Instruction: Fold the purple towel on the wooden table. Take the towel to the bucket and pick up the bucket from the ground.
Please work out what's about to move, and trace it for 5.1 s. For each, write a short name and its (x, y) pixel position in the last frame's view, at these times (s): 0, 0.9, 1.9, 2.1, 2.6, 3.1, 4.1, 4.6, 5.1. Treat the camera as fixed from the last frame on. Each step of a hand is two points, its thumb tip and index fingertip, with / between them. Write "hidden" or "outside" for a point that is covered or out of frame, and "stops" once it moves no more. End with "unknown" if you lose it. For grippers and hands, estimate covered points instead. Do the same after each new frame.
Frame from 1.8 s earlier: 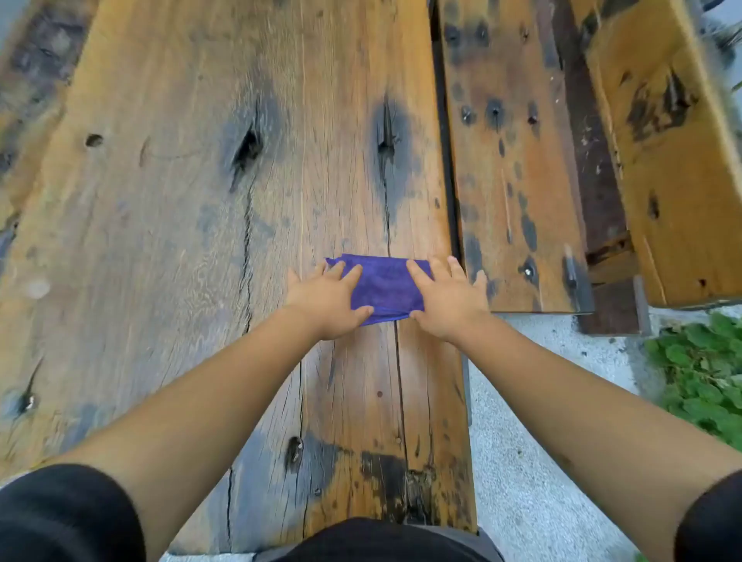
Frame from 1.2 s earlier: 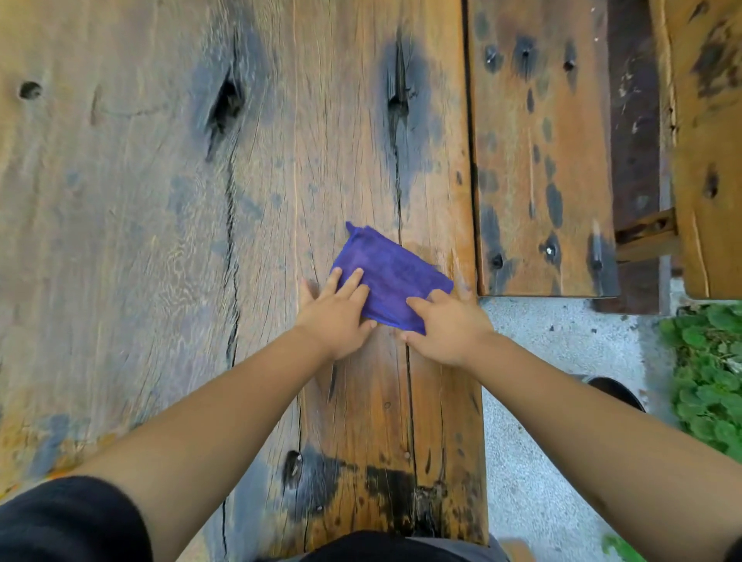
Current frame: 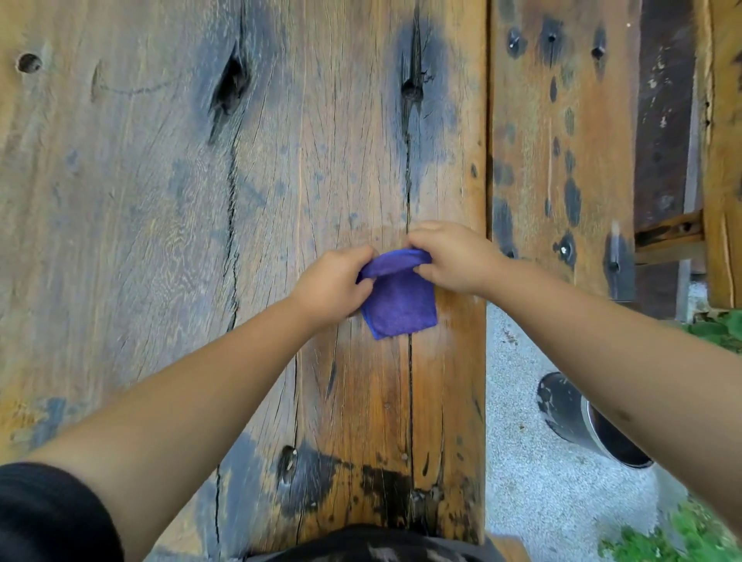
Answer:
purple towel: (398, 293) (408, 320) (590, 531) outside outside outside (634, 479) (665, 496) (644, 453)
black bucket with silver rim: (591, 422) (591, 422) (591, 422) (591, 422) (591, 422) (591, 422) (591, 422) (608, 416) (590, 419)
left hand: (364, 277)/(366, 275) (388, 315)/(381, 312) (575, 508)/(589, 497) outside outside outside (617, 468)/(629, 465) (608, 447)/(606, 440) (603, 411)/(608, 414)
right hand: (420, 267)/(413, 260) (417, 316)/(428, 298) (618, 541)/(651, 509) outside outside outside (636, 481)/(661, 483) (668, 498)/(694, 508) (649, 449)/(676, 453)

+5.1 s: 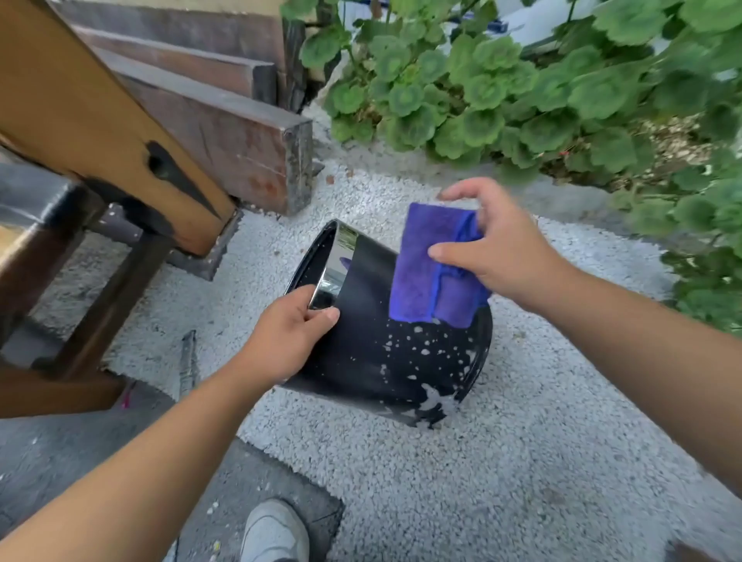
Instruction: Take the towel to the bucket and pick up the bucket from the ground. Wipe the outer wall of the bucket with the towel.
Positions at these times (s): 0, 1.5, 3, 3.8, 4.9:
purple towel: (438, 264) (351, 268) (426, 287) (363, 258) (360, 270)
black bucket with silver rim: (385, 326) (367, 320) (364, 321) (372, 311) (369, 314)
left hand: (336, 310)/(347, 303) (335, 318)/(307, 254) (337, 315)/(317, 261) (339, 320)/(337, 260) (349, 313)/(327, 264)
right hand: (430, 250)/(443, 197) (346, 295)/(348, 244) (414, 308)/(415, 286) (370, 275)/(364, 246) (360, 294)/(355, 262)

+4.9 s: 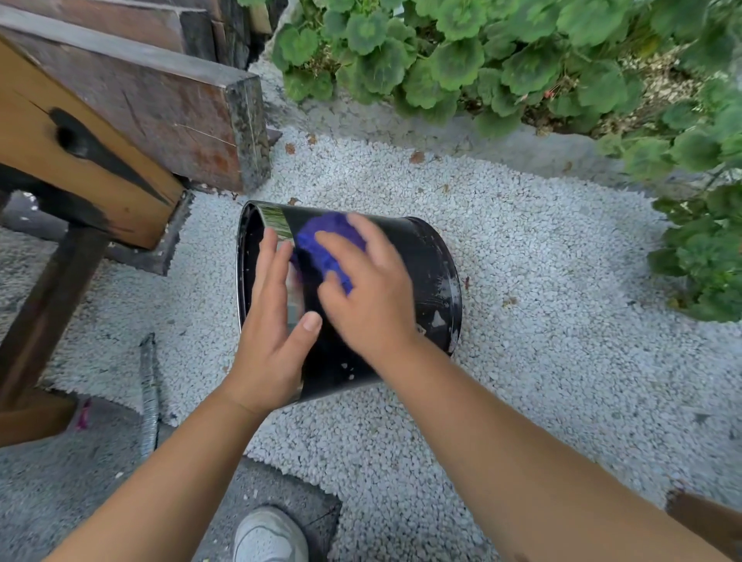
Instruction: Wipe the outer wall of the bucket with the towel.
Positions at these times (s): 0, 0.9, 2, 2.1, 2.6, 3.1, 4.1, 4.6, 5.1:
purple towel: (330, 246) (403, 247) (432, 260) (431, 257) (363, 246) (356, 241) (343, 258) (402, 263) (351, 243)
black bucket with silver rim: (347, 297) (330, 293) (340, 279) (339, 274) (335, 291) (326, 294) (331, 288) (329, 291) (337, 284)
left hand: (321, 299)/(290, 242) (321, 341)/(294, 279) (331, 327)/(309, 262) (327, 319)/(319, 256) (333, 307)/(313, 235) (301, 297)/(258, 240) (290, 270)/(273, 233) (288, 308)/(262, 234) (294, 311)/(294, 217)
right hand: (334, 275)/(324, 237) (396, 273)/(395, 242) (425, 283)/(422, 257) (425, 278)/(423, 252) (370, 215)/(365, 203) (362, 260)/(355, 230) (346, 270)/(340, 241) (403, 267)/(399, 241) (351, 248)/(343, 213)

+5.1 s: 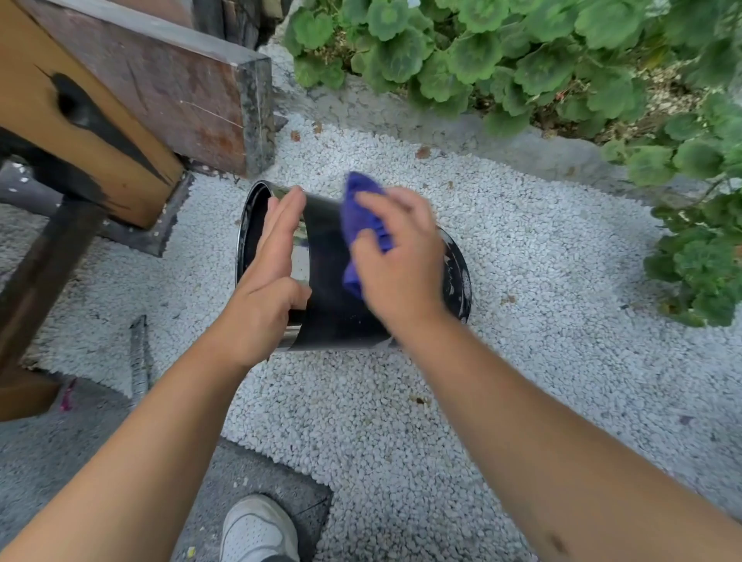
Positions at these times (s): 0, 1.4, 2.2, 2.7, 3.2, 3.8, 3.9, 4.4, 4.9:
purple towel: (364, 227) (348, 195) (406, 214) (431, 219) (296, 223) (424, 228) (436, 231) (441, 215) (386, 187)
left hand: (304, 292)/(308, 197) (294, 227)/(279, 172) (287, 236)/(291, 210) (312, 260)/(291, 200) (274, 237)/(269, 196) (285, 259)/(253, 187) (285, 265)/(249, 196) (299, 265)/(263, 183) (299, 234)/(254, 173)
right hand: (364, 232)/(358, 197) (348, 204)/(341, 169) (402, 236)/(401, 203) (426, 237)/(425, 205) (311, 254)/(297, 216) (420, 251)/(421, 215) (430, 251)/(434, 214) (438, 225)/(445, 185) (388, 202)/(390, 153)

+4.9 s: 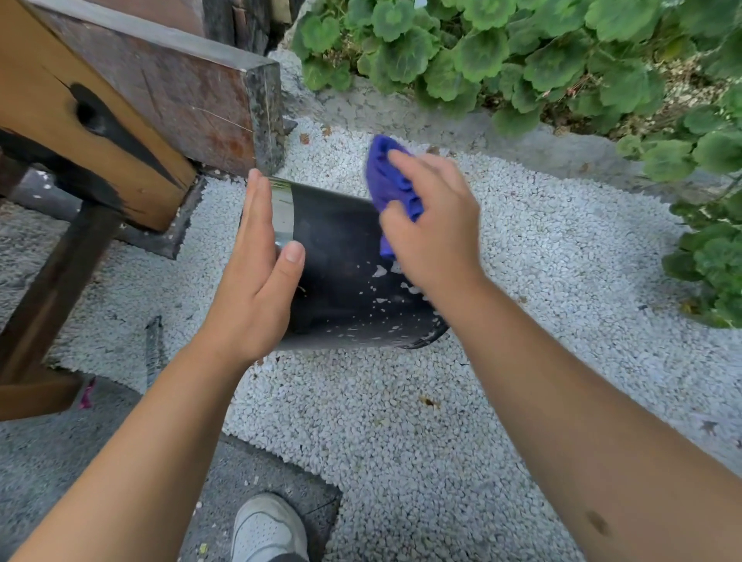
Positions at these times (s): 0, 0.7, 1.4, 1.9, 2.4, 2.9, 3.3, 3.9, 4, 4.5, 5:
purple towel: (392, 188) (418, 230) (337, 218) (333, 242) (427, 233) (318, 236) (333, 235) (410, 238) (414, 234) (390, 228) (320, 232)
black bucket with silver rim: (345, 265) (343, 268) (351, 264) (345, 263) (341, 262) (344, 263) (343, 263) (333, 260) (338, 257) (333, 278) (330, 282)
left hand: (303, 236)/(261, 176) (314, 248)/(269, 180) (291, 257)/(275, 176) (279, 250)/(261, 174) (279, 250)/(259, 178) (280, 253)/(269, 207) (283, 251)/(264, 199) (289, 280)/(247, 213) (295, 273)/(261, 205) (349, 266)/(303, 202) (311, 261)/(277, 205)
right hand: (394, 203)/(395, 154) (411, 250)/(418, 211) (330, 250)/(359, 183) (346, 270)/(339, 231) (427, 251)/(431, 215) (303, 281)/(323, 230) (339, 278)/(329, 254) (402, 278)/(399, 264) (408, 272)/(406, 255) (378, 251)/(391, 211) (307, 262)/(315, 220)

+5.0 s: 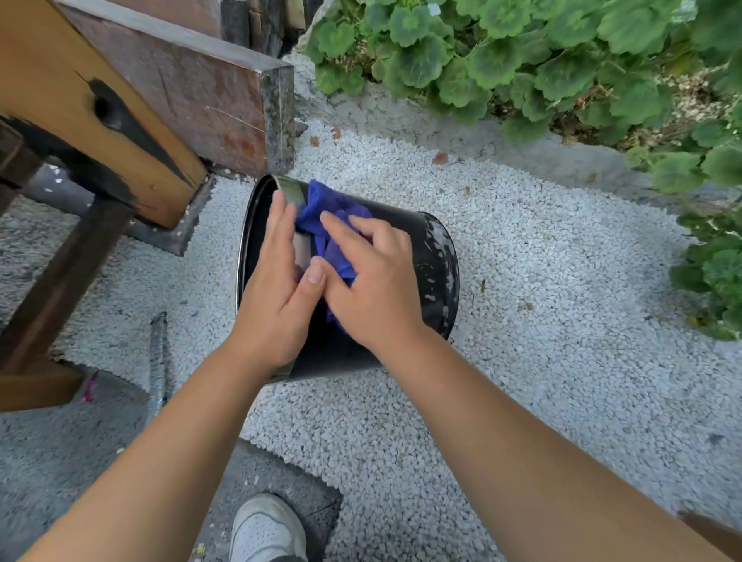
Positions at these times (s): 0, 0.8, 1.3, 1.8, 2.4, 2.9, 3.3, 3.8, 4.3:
purple towel: (333, 229) (427, 257) (356, 283) (401, 282) (334, 266) (391, 278) (421, 267) (481, 239) (490, 201)
black bucket with silver rim: (342, 279) (346, 283) (340, 281) (339, 281) (345, 278) (337, 282) (340, 278) (353, 265) (358, 263)
left hand: (325, 257)/(292, 201) (322, 275)/(310, 222) (318, 267)/(290, 212) (315, 268)/(285, 211) (326, 259)/(301, 207) (304, 260)/(278, 217) (309, 319)/(291, 234) (342, 334)/(337, 263) (330, 271)/(325, 217)
right hand: (319, 258)/(328, 217) (429, 269)/(428, 246) (362, 258)/(374, 222) (374, 286)/(408, 251) (315, 285)/(333, 244) (387, 292)/(396, 257) (427, 247)/(437, 221) (500, 220)/(497, 220) (504, 169)/(493, 178)

